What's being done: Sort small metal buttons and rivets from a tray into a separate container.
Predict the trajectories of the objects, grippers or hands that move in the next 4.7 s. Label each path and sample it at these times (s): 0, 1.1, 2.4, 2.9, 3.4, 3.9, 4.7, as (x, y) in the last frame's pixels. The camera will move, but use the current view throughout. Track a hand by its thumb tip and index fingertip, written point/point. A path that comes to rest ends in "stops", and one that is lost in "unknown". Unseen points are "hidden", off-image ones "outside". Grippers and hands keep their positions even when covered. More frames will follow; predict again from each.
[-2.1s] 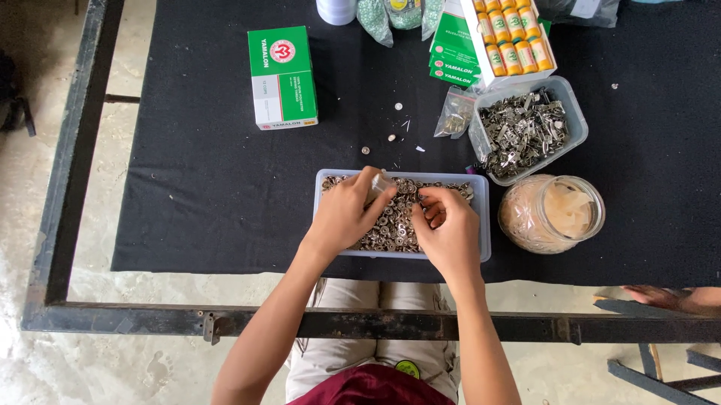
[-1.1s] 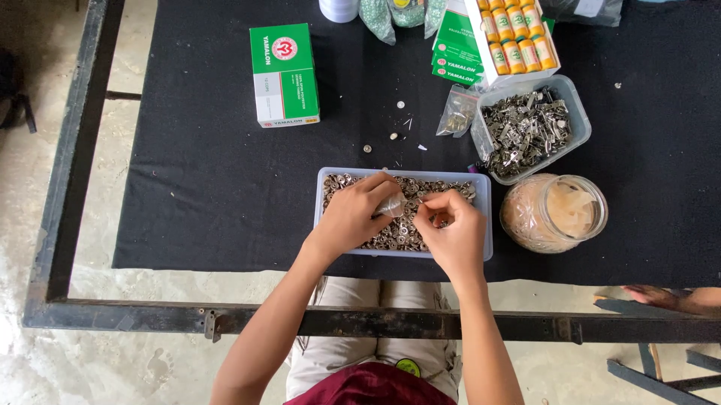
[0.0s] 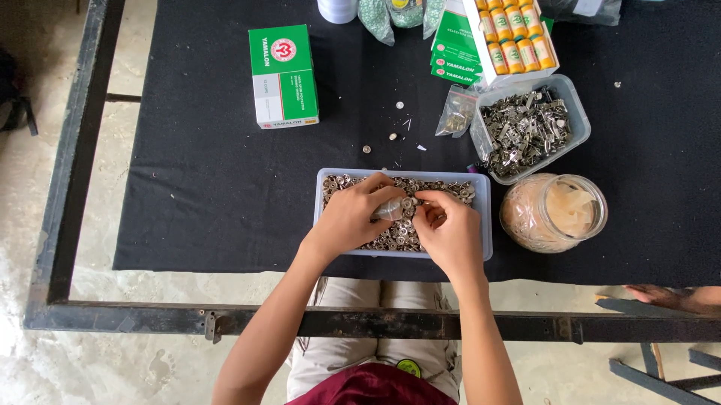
silver snap button: (417, 201) (415, 203) (405, 207) (438, 203) (414, 203) (422, 197) (415, 200)
left hand: (388, 220)/(401, 197) (391, 215)/(406, 192) (398, 213)/(404, 204) (393, 210)/(403, 200) (403, 210)/(407, 203) (402, 214)/(407, 175) (404, 216)/(398, 188)
right hand: (422, 211)/(416, 199) (421, 209)/(420, 194) (406, 216)/(401, 214) (437, 223)/(425, 185) (426, 215)/(410, 188) (437, 214)/(421, 184) (412, 209)/(409, 173)

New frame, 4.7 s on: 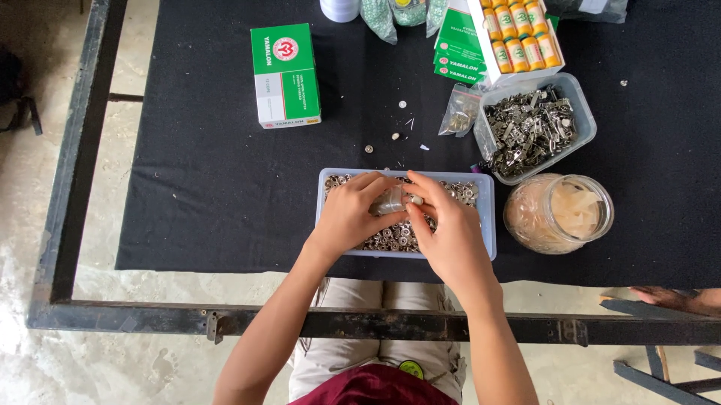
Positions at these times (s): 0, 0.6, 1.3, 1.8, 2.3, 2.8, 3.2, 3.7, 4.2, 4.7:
small clear plastic bag: (389, 201) (387, 199) (365, 177) (374, 190) (380, 186) (379, 194) (384, 204) stops
left hand: (405, 215)/(398, 187) (400, 212)/(399, 183) (381, 175)/(387, 166) (386, 194)/(381, 193) (389, 189)/(390, 179) (398, 200)/(385, 188) (399, 203)/(403, 189) (401, 204)/(404, 195) (402, 205)/(404, 195) (395, 206)/(398, 193)
right hand: (413, 208)/(410, 172) (406, 208)/(407, 164) (427, 208)/(434, 184) (392, 236)/(418, 195) (408, 213)/(414, 187) (426, 213)/(416, 184) (415, 208)/(414, 189) (407, 212)/(413, 196) (418, 202)/(413, 195) (414, 206)/(417, 190)

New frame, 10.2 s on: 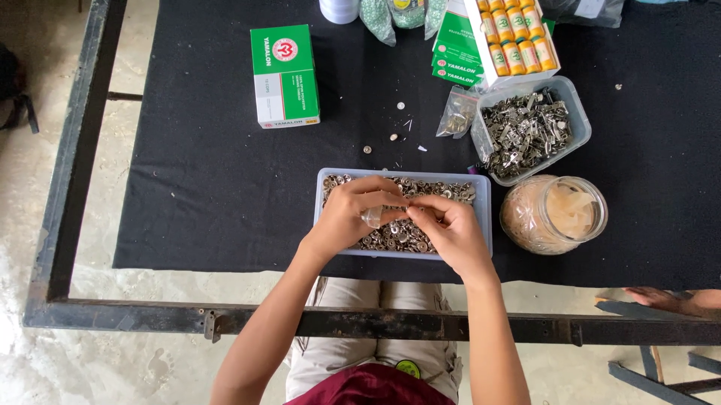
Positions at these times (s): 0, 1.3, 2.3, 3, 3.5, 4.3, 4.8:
small clear plastic bag: (373, 216) (382, 198) (382, 201) (390, 204) (390, 201) (383, 206) (391, 214)
left hand: (407, 214)/(407, 205) (410, 221)/(401, 165) (408, 225)/(401, 164) (411, 226)/(406, 191) (408, 217)/(403, 187) (400, 212)/(394, 196) (399, 222)/(403, 204)
right hand: (406, 209)/(399, 208) (426, 213)/(410, 186) (398, 207)/(396, 186) (422, 201)/(410, 185) (415, 202)/(402, 183) (412, 227)/(406, 220) (417, 214)/(416, 212)

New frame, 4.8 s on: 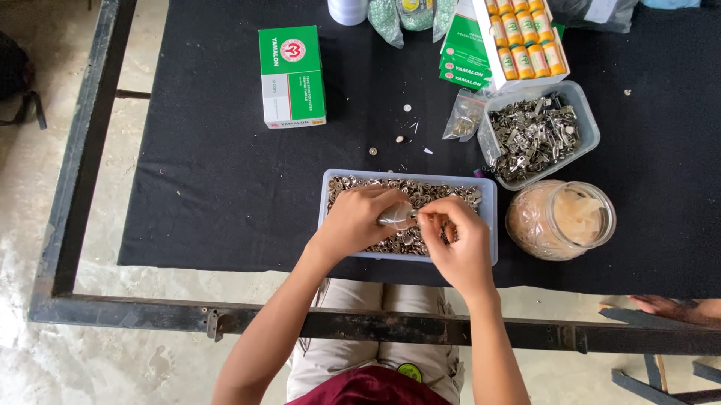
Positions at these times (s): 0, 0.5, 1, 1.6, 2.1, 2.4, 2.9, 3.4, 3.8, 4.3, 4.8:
small clear plastic bag: (395, 215) (382, 201) (387, 204) (391, 215) (390, 213) (389, 214) (390, 215) (392, 217) (384, 203) (391, 213) (389, 216)
left hand: (403, 223)/(408, 205) (389, 207)/(382, 193) (409, 207)/(412, 199) (407, 223)/(408, 202) (398, 214)/(406, 204) (404, 216)/(408, 203) (401, 214)/(406, 206) (405, 221)/(410, 206) (395, 207)/(398, 189) (397, 208)/(405, 201) (407, 215)/(410, 204)
right hand: (422, 216)/(421, 214) (404, 231)/(414, 212) (425, 213)/(420, 198) (430, 216)/(425, 200) (429, 217)/(423, 205) (418, 217)/(416, 206) (423, 212)/(426, 211) (429, 215)/(433, 207) (438, 216)/(428, 205) (425, 212)/(425, 201) (417, 214)/(420, 203)

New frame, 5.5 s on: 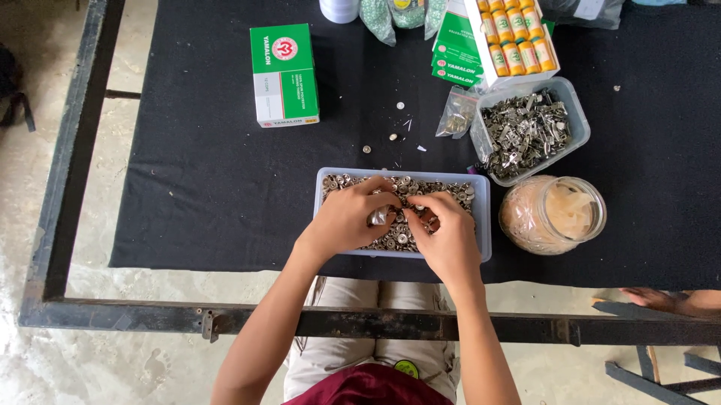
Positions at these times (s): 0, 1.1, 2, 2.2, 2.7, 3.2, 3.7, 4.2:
small clear plastic bag: (380, 216) (383, 215) (376, 207) (377, 208) (386, 206) (388, 210) (388, 209) (374, 176)
left hand: (390, 220)/(397, 208) (396, 210)/(400, 206) (401, 208)/(408, 201) (403, 211)/(411, 201) (402, 216)/(415, 179) (404, 225)/(407, 189) (401, 223)/(394, 202) (378, 178)/(373, 176)
right hand: (408, 211)/(410, 199) (412, 210)/(414, 199) (417, 212)/(410, 202) (415, 213)/(412, 202) (420, 206)/(421, 194) (404, 214)/(404, 210) (406, 213)/(404, 209) (406, 204)/(417, 183)

